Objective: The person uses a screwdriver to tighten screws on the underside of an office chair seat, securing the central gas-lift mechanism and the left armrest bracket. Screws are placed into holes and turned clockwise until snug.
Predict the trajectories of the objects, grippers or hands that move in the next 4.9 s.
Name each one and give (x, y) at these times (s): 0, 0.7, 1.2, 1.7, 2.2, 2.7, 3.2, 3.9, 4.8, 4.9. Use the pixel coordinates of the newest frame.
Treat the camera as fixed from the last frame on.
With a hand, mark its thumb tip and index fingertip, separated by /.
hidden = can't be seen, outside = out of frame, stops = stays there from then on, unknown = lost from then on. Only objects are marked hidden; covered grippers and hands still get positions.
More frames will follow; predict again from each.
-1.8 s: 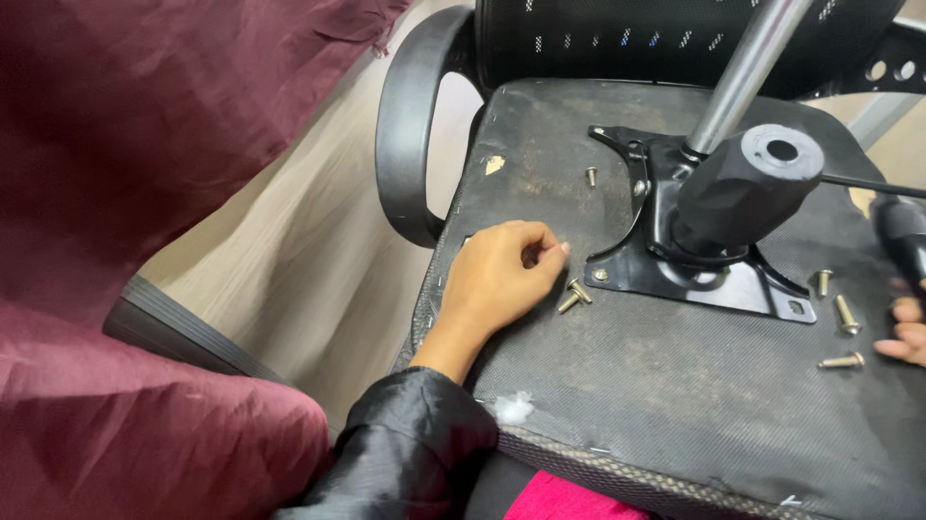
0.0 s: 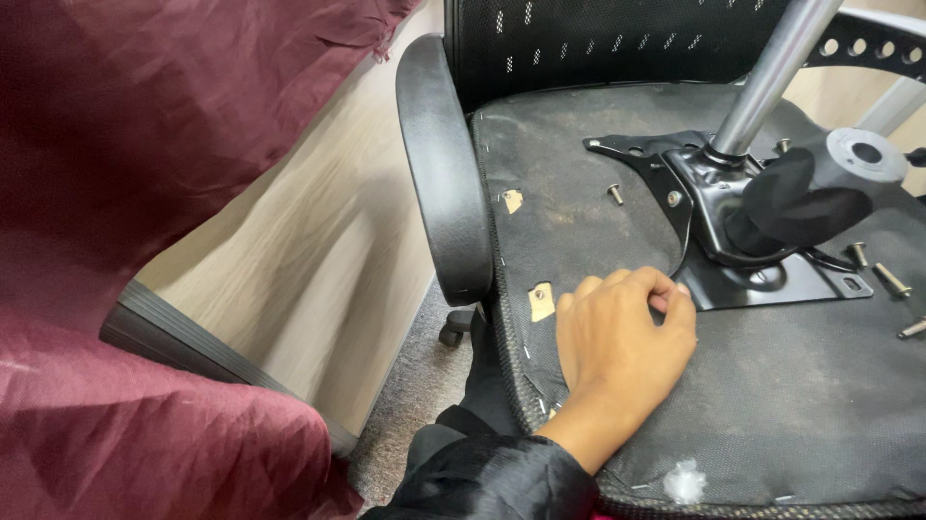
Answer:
black-handled screwdriver: hidden hidden (875, 282) (857, 306) (867, 284) (910, 237) (877, 251) (892, 224) (851, 190) (858, 189)
black office chair with upturned seat: (709, 260) (714, 255) (728, 242) (714, 235) (705, 220) stops
left hand: (678, 292)/(669, 307) (726, 287)/(720, 300) (778, 294)/(768, 309) (818, 306)/(818, 329) (775, 238)/(767, 232) (809, 302)/(775, 278) (785, 312)/(753, 318) (773, 285)/(753, 263) (772, 259)/(779, 241) (771, 259)/(776, 242)

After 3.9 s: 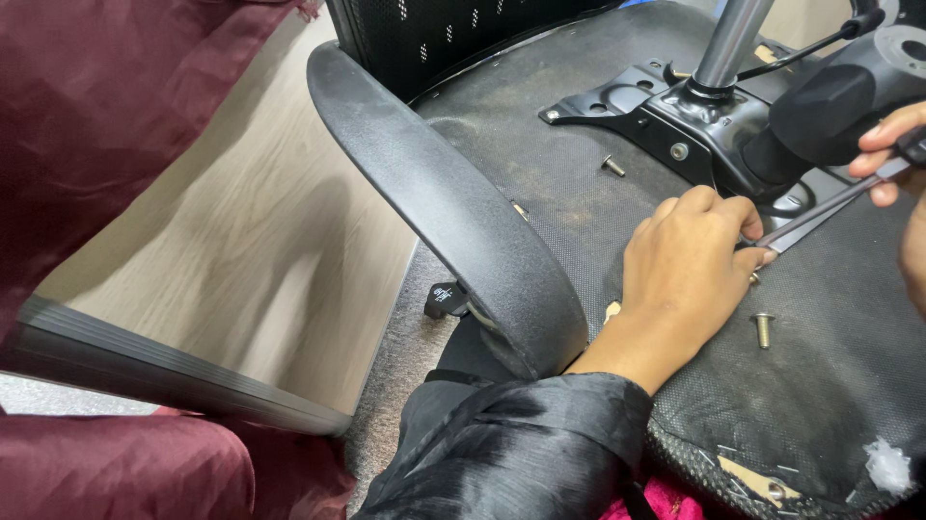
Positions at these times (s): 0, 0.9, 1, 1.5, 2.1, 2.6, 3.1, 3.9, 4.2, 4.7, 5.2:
black-handled screwdriver: (894, 165) (857, 140) (866, 138) (895, 137) (866, 88) (870, 97) (842, 98) (870, 74) (846, 68) (850, 85) (854, 100)
left hand: (774, 257)/(751, 235) (773, 230)/(779, 207) (772, 230)/(776, 208) (781, 237)/(775, 221) (767, 239)/(746, 231) (775, 242)/(755, 226) (770, 245)/(746, 236) (780, 212)/(776, 200) (779, 203)/(767, 200) (780, 207)/(756, 206) (776, 217)/(749, 217)
right hand: outside/(877, 166) (907, 88)/(861, 114) (918, 75)/(877, 100) (909, 49)/(903, 95) (823, 99)/(810, 91) (889, 89)/(813, 83) (780, 146)/(803, 121) (857, 104)/(847, 92) (815, 109)/(813, 95) (843, 100)/(812, 94) (864, 79)/(849, 73)

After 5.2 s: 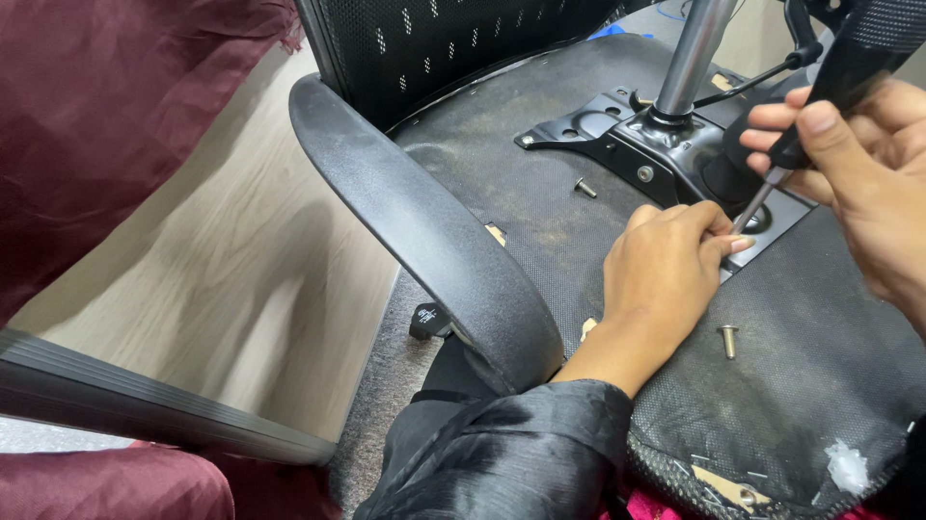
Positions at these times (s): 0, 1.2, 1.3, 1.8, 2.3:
black-handled screwdriver: (810, 127) (829, 94) (821, 93) (814, 112) (834, 104)
left hand: (748, 236)/(724, 236) (754, 242)/(728, 240) (755, 241)/(728, 239) (746, 230)/(741, 209) (767, 228)/(747, 195)
right hand: (817, 108)/(806, 102) (832, 48)/(792, 80) (829, 52)/(783, 81) (783, 161)/(784, 119) (824, 116)/(814, 127)

